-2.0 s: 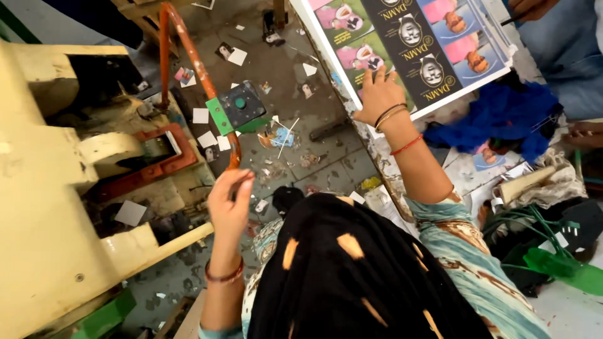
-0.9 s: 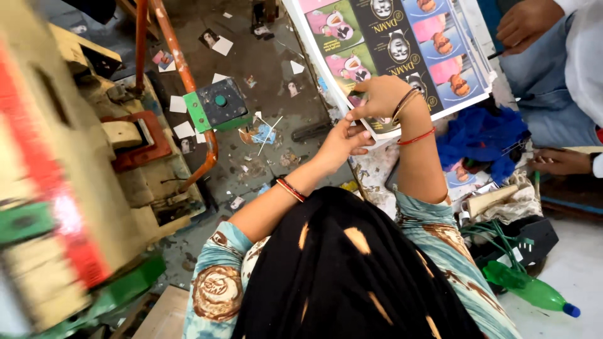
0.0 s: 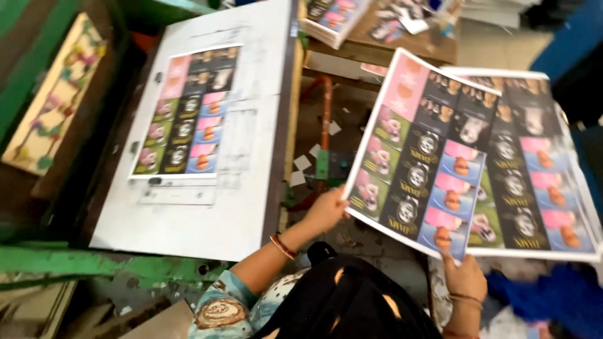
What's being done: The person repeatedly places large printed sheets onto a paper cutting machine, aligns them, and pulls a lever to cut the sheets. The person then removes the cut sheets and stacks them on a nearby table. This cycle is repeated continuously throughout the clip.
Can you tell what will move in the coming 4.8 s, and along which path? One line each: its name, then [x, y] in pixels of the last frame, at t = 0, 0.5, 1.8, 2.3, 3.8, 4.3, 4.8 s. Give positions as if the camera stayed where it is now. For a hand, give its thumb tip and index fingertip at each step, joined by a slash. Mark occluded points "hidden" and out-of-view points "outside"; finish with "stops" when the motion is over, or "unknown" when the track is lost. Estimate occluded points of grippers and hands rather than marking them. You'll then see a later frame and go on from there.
large printed sheet: [426, 151] [289, 66] [118, 78] [193, 92] [176, 103] stops
left hand: [345, 202]/[349, 186] [204, 176]/[201, 157] [105, 188]/[104, 176] [157, 154]/[155, 159] [193, 240]/[206, 195] unknown
right hand: [441, 253]/[461, 263] [332, 192]/[335, 189] [200, 156]/[208, 150] [232, 156]/[241, 157] [319, 169]/[335, 163] [321, 176]/[332, 160] [434, 188]/[450, 180]

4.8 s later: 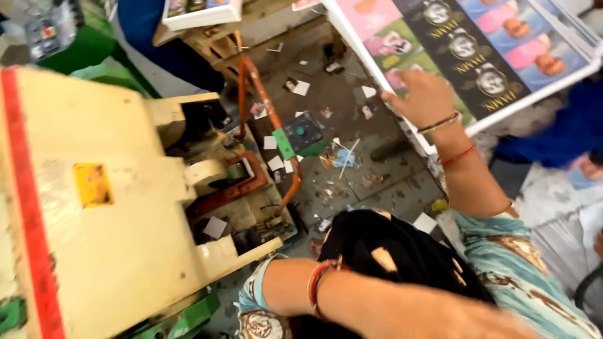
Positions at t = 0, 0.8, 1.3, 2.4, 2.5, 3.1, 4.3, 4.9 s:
large printed sheet: [452, 33] [456, 53] [446, 51] [366, 65] [349, 67] [92, 177] [158, 164] [147, 168]
left hand: outside [453, 210]/[451, 206] [421, 150]/[417, 136] [304, 166]/[299, 149] [285, 171]/[281, 151] [127, 290]/[117, 280] [146, 244]/[145, 248] [137, 260]/[133, 261]
right hand: [383, 97]/[396, 74] [412, 129]/[425, 99] [408, 122]/[410, 102] [430, 158]/[446, 147] [414, 159]/[428, 146] [184, 212]/[181, 193] [197, 205]/[198, 196] [293, 139]/[296, 115]

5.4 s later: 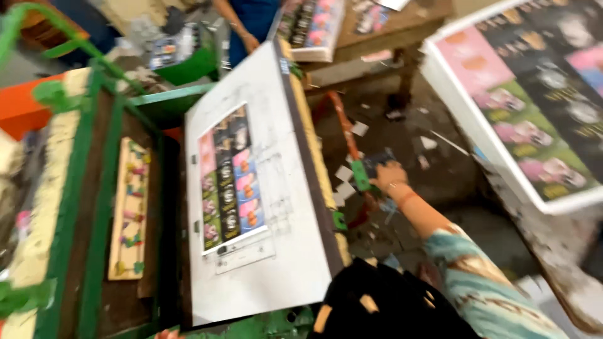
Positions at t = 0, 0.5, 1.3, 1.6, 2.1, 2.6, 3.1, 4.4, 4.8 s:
large printed sheet: [546, 94] [542, 101] [532, 91] [527, 82] [520, 90] [518, 90] [523, 88] [321, 131] [271, 171]
right hand: [368, 184]/[378, 168] [466, 165]/[485, 151] [507, 172]/[505, 143] [508, 171]/[506, 141] [502, 173]/[500, 143] [503, 173]/[500, 146] [514, 168]/[510, 146] [384, 211]/[384, 192] [309, 215]/[303, 207]

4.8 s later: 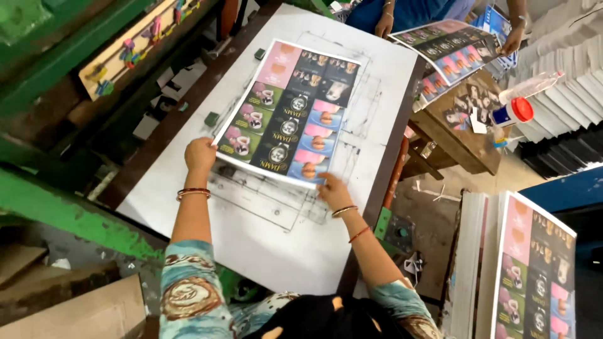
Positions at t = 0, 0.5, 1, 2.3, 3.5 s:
large printed sheet: [294, 111] [293, 92] [291, 88] [298, 90] [294, 111]
right hand: [321, 184]/[321, 173] [305, 157]/[305, 148] [289, 161]/[289, 156] [290, 162]/[294, 162] [305, 195]/[307, 183]

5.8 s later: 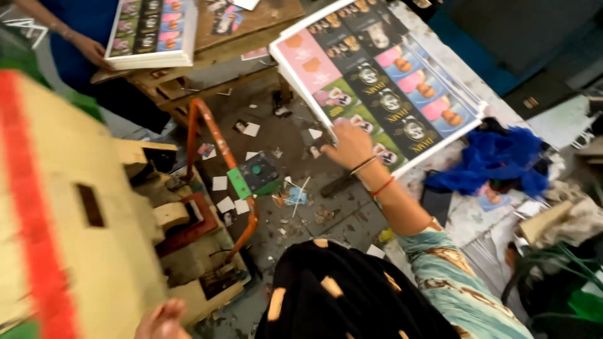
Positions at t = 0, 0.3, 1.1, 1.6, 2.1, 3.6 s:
large printed sheet: [377, 85] [377, 85] [378, 97] [369, 92] [358, 87] [331, 111]
left hand: [174, 310]/[174, 296] [254, 246]/[251, 231] [325, 222]/[325, 212] [343, 192]/[344, 181] [363, 155]/[343, 143] [287, 193]/[289, 182]
right hand: [322, 153]/[331, 133] [346, 161]/[370, 128] [348, 156]/[359, 132] [345, 143]/[351, 128] [340, 140]/[339, 124] [411, 157]/[419, 150]

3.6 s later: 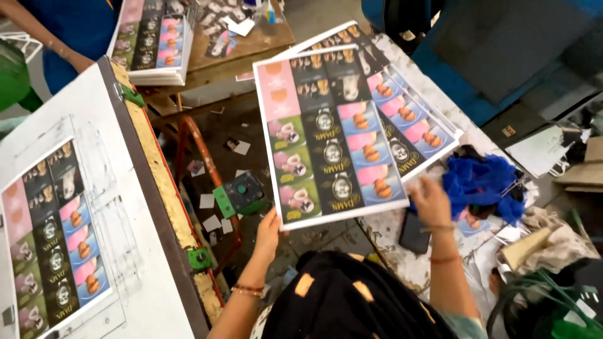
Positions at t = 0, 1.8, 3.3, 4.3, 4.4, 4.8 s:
large printed sheet: [328, 137] [5, 225] outside outside outside outside
left hand: [281, 217]/[284, 206] [117, 289]/[112, 296] outside outside outside outside
right hand: [406, 187]/[414, 180] [201, 271]/[204, 266] [118, 315]/[94, 307] [120, 309]/[99, 293] [124, 309]/[100, 297] [123, 292]/[108, 267]

